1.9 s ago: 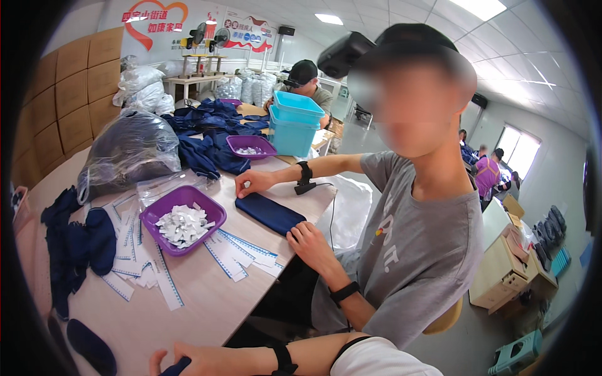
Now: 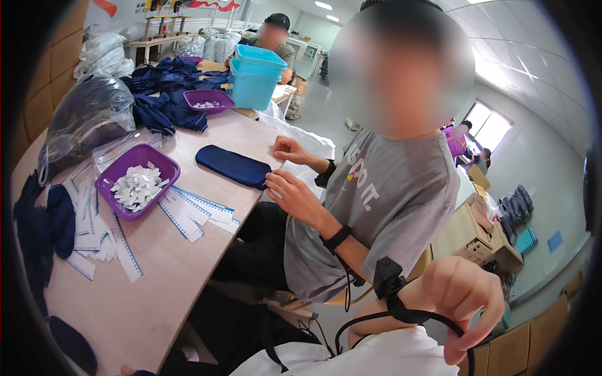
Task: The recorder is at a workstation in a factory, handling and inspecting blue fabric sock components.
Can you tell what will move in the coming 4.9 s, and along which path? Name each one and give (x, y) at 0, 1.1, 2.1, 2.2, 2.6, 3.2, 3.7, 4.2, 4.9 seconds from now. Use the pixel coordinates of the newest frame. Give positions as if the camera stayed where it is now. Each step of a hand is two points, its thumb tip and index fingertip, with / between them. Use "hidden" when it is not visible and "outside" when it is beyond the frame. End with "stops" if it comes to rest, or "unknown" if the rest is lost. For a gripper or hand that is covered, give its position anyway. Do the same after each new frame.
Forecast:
folded navy fabric bundle: (143, 373) hidden (160, 363) (163, 366) outside outside (103, 375) (109, 374) (107, 356)
left hand: outside/(124, 372) outside/(127, 372) outside/(140, 366) outside/(139, 363) unknown
right hand: (450, 362)/(454, 354) (487, 352)/(478, 365) (223, 333)/(204, 323) (211, 345)/(192, 334) (290, 335)/(286, 330) (289, 338)/(284, 338) (320, 359)/(318, 361) (290, 374)/(285, 372) (284, 354)/(300, 354)

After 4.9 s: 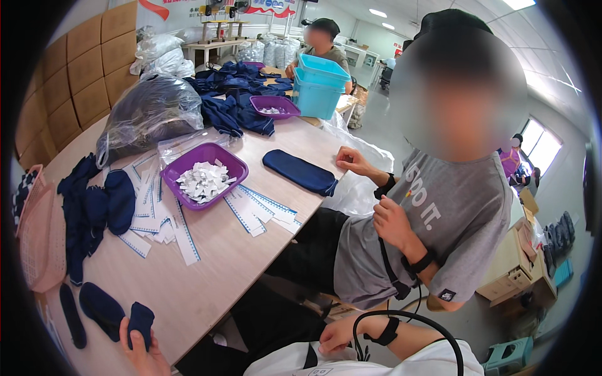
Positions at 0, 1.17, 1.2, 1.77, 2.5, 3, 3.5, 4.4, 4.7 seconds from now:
folded navy fabric bundle: (140, 324) (135, 312) (136, 314) (129, 312) (239, 337) (234, 332) (224, 328) (239, 337) (232, 338)
left hand: (135, 329)/(130, 317) (143, 316)/(133, 312) (144, 317)/(134, 312) (122, 308)/(118, 305) (240, 341)/(230, 323) (252, 345)/(234, 315) (240, 331)/(225, 313) (237, 336)/(230, 324) (230, 338)/(225, 323)
right hand: (316, 350)/(331, 353) (292, 327)/(292, 329) (292, 328)/(292, 330) (296, 329)/(295, 332) (259, 345)/(229, 319) (248, 336)/(230, 324) (240, 328)/(223, 322) (252, 339)/(249, 345) (243, 342)/(232, 348)

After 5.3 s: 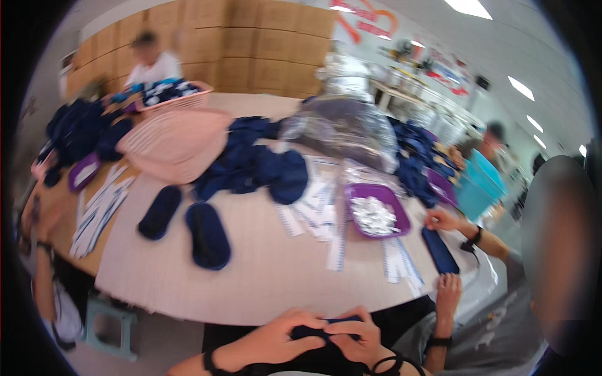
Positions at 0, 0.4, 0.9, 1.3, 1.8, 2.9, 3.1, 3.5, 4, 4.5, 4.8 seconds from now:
folded navy fabric bundle: (322, 330) (365, 292) (359, 284) (359, 284) (331, 281) (295, 303) (290, 302) (289, 298) stops
navy eye mask with black strap: (208, 236) (208, 236) (208, 236) (269, 263) (288, 271) (290, 261) (291, 262) (295, 262) (291, 265) (296, 261) (297, 262)
left hand: (315, 340)/(317, 324) (179, 272)/(175, 255) (205, 265)/(195, 253) (254, 302)/(248, 283) (281, 305)/(267, 275) (268, 297)/(272, 278) (260, 292)/(264, 277) (264, 288)/(261, 274) (281, 299)/(272, 277) (282, 302)/(276, 286) (282, 306)/(277, 285)
right hand: (330, 332)/(328, 325) (366, 297)/(369, 286) (358, 290)/(360, 280) (360, 290)/(366, 282) (329, 285)/(330, 275) (306, 312)/(303, 296) (301, 316)/(296, 299) (299, 312)/(296, 296) (306, 315)/(299, 298) (306, 310)/(300, 295) (307, 310)/(301, 295)

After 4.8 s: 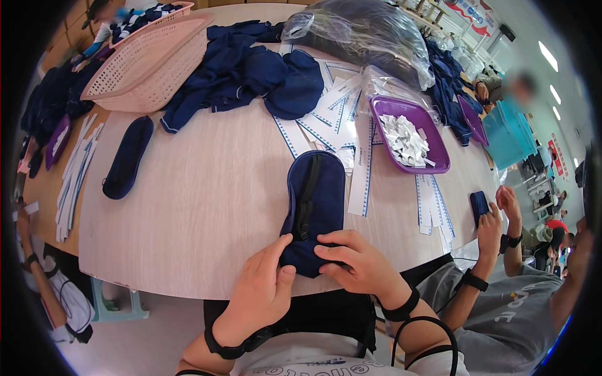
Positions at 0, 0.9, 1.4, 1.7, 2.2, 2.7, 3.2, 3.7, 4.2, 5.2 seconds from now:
folded navy fabric bundle: (309, 258) (324, 290) (288, 262) (261, 264) (258, 228) (202, 214) (179, 203) (191, 197) (233, 207) (341, 309)
left hand: (292, 270)/(285, 239) (314, 306)/(310, 275) (281, 275)/(275, 251) (246, 277)/(237, 244) (238, 241)/(230, 219) (201, 225)/(194, 212) (175, 218)/(166, 199) (186, 206)/(171, 187) (228, 229)/(206, 198) (336, 311)/(333, 287)
right hand: (324, 269)/(318, 253) (372, 322)/(365, 295) unknown

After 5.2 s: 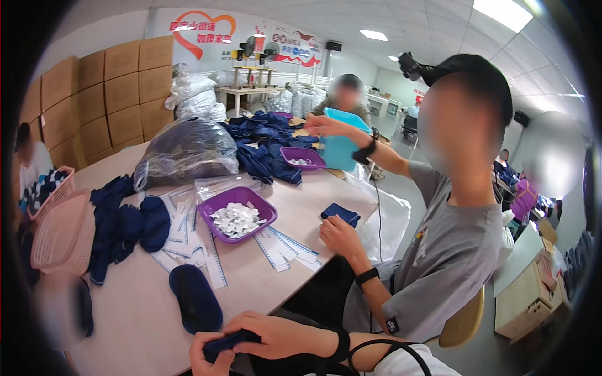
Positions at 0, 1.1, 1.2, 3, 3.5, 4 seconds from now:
folded navy fabric bundle: (230, 343) hidden hidden (261, 308) (266, 308) (276, 301)
left hand: (232, 347)/(222, 334) (200, 338)/(209, 332) (203, 340)/(211, 334) unknown
right hand: (240, 348)/(229, 332) (249, 364)/(243, 363) (249, 365)/(243, 364) (264, 305)/(263, 297) (271, 303)/(271, 296) (280, 298)/(279, 291)

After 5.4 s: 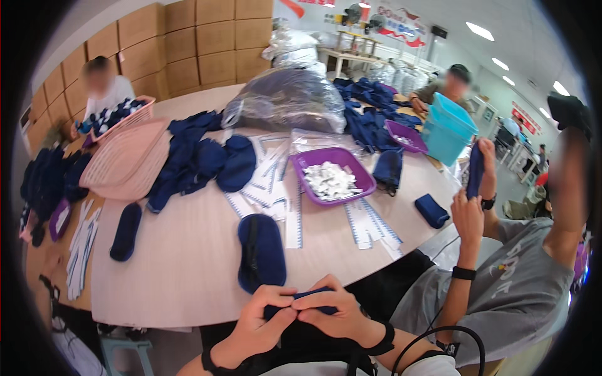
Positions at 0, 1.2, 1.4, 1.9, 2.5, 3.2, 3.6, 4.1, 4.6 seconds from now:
folded navy fabric bundle: (301, 303) (274, 289) (274, 290) (271, 294) (272, 290) stops
left hand: (294, 313)/(290, 301) (246, 283)/(248, 270) (247, 286)/(250, 273) (246, 287)/(249, 274) (256, 287)/(254, 273) (254, 281)/(258, 274) (258, 279)/(260, 267) (271, 304)/(260, 276) (267, 307)/(259, 280)
right hand: (298, 319)/(294, 303) (279, 293)/(274, 280) (281, 295)/(276, 281) (281, 303)/(274, 287) (285, 304)/(274, 288) (284, 298)/(270, 280) (282, 296)/(269, 280) (277, 296)/(268, 283) (276, 298)/(267, 279)

